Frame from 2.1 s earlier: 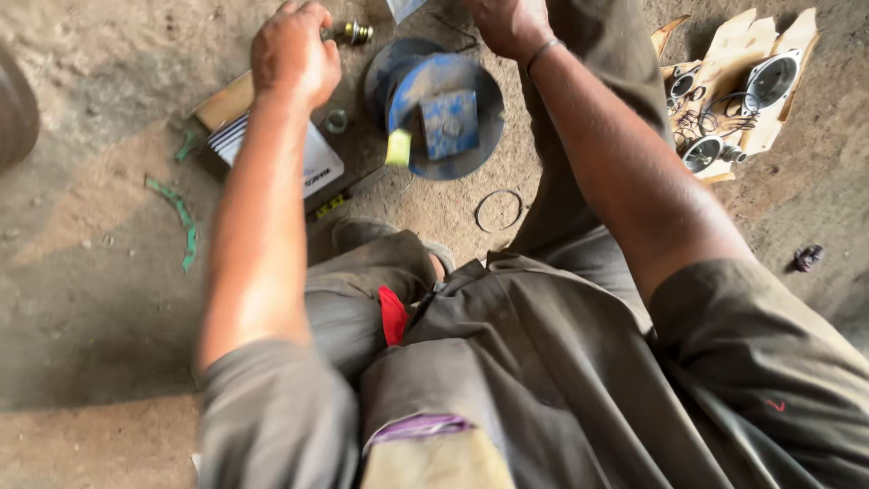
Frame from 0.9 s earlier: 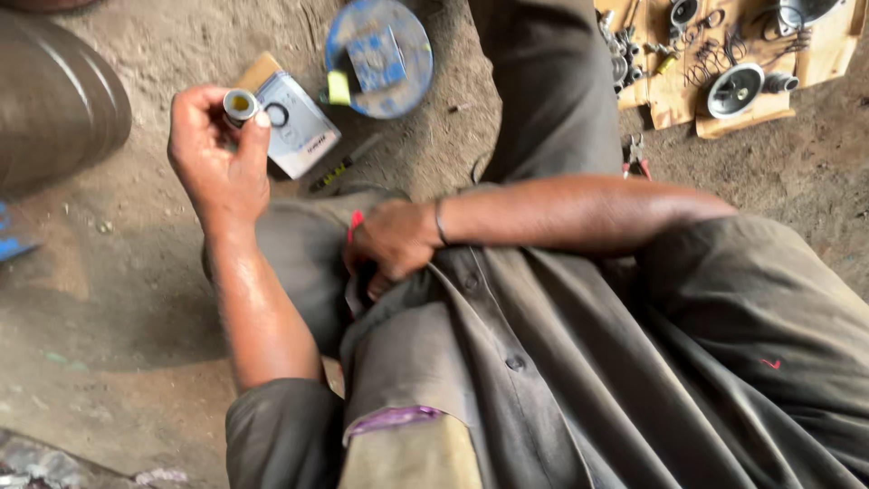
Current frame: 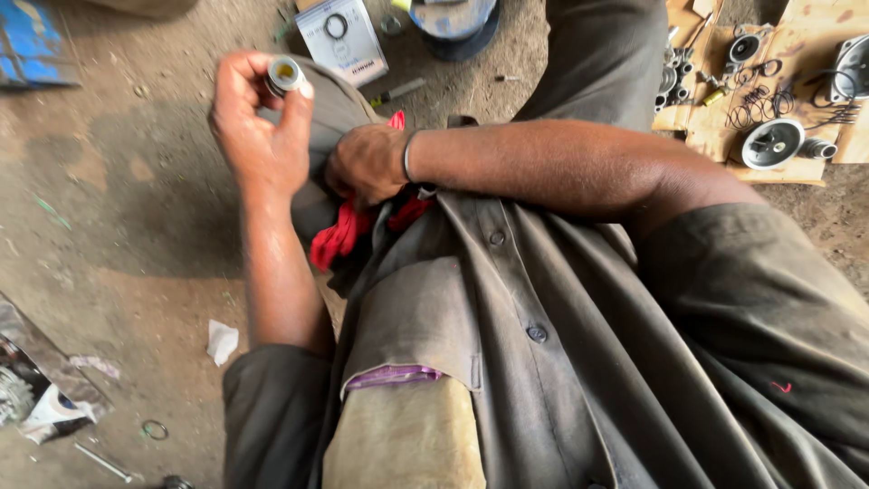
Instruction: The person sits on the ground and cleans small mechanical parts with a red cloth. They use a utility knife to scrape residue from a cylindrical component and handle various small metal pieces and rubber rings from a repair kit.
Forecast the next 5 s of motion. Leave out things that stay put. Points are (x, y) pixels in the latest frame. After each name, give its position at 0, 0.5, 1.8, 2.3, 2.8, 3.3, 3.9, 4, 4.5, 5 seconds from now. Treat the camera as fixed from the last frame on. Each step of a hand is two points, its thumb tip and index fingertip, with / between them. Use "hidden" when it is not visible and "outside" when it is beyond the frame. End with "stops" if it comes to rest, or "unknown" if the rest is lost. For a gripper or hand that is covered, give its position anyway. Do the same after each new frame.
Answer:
small metal valve piston with black rings: (282, 76) hidden (334, 43) (338, 33) hidden hidden (320, 16) stops
red cloth: (342, 228) (373, 68) (604, 72) (608, 68) outside outside outside outside outside outside
silver stepped cylindrical component: (817, 149) (817, 149) (817, 149) (817, 149) hidden hidden hidden hidden hidden (816, 106)
left hand: (301, 80)/(274, 71) (409, 105)/(389, 67) (339, 36)/(328, 31) (347, 33)/(322, 27) outside outside outside outside outside (461, 5)/(464, 0)
right hand: (360, 211)/(349, 190) (370, 91)/(387, 63) (628, 64)/(648, 72) (631, 64)/(651, 70) outside outside outside outside (766, 58)/(764, 53) (791, 108)/(810, 117)

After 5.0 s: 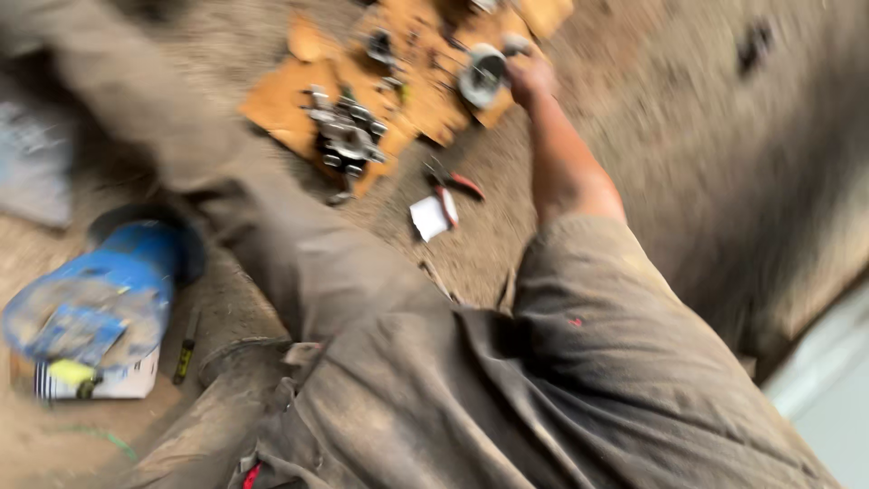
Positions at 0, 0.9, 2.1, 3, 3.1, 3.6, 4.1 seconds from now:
red cloth: (139, 390) outside outside (167, 488) (165, 456) (199, 375) outside
silver stepped cylindrical component: (516, 50) (250, 220) outside outside outside outside hidden
left hand: (188, 321)/(188, 308) outside/(38, 485) outside outside/(206, 444) outside/(185, 461) outside (167, 479)/(200, 438)
right hand: (502, 63)/(524, 50) (284, 227)/(272, 224) outside (212, 479)/(184, 479) (199, 460)/(186, 457) (200, 371)/(209, 376) outside

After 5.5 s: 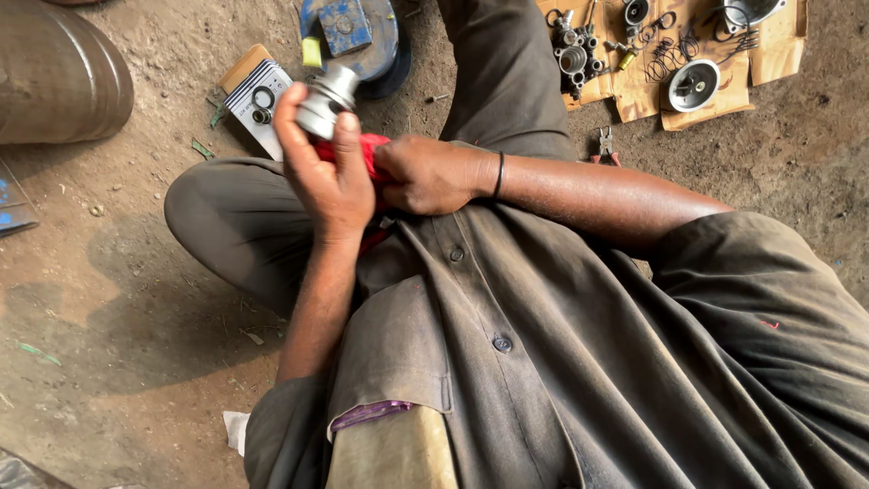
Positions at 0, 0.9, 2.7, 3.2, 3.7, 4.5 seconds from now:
red cloth: (361, 153) (240, 161) (300, 276) (326, 256) (350, 236) (367, 238)
silver stepped cylindrical component: (326, 102) (160, 125) (218, 260) (269, 221) (317, 185) (363, 199)
utility knife with yellow and black handle: (321, 155) (321, 155) (336, 186) (398, 121) (495, 22) (411, 97)
left hand: (346, 119)/(299, 88) (178, 138)/(140, 128) (244, 272)/(200, 269) (359, 152)/(364, 145) (314, 199)/(305, 168) (355, 222)/(354, 175)
right hand: (382, 198)/(379, 183) (374, 158)/(375, 154) (344, 255)/(333, 243) unknown

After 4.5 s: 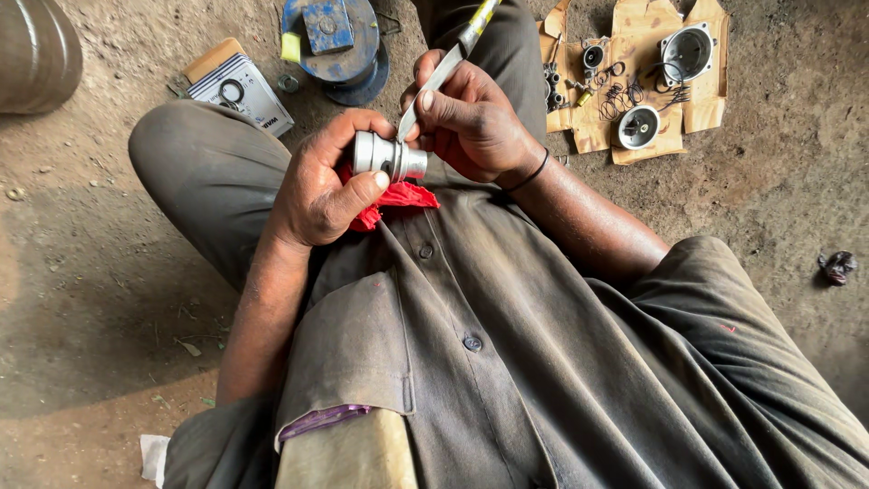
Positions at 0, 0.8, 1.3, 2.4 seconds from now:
red cloth: (388, 201) (377, 195) (371, 207) (380, 204)
silver stepped cylindrical component: (390, 158) (366, 147) (380, 154) (384, 147)
utility knife with yellow and black handle: (449, 62) (444, 78) (436, 75) (448, 64)
left hand: (380, 180)/(383, 133) (363, 151)/(379, 132) (362, 168)/(378, 121) (376, 171)/(374, 116)
right hand: (427, 96)/(424, 86) (391, 140)/(398, 128) (418, 105)/(414, 97) (423, 85)/(421, 80)

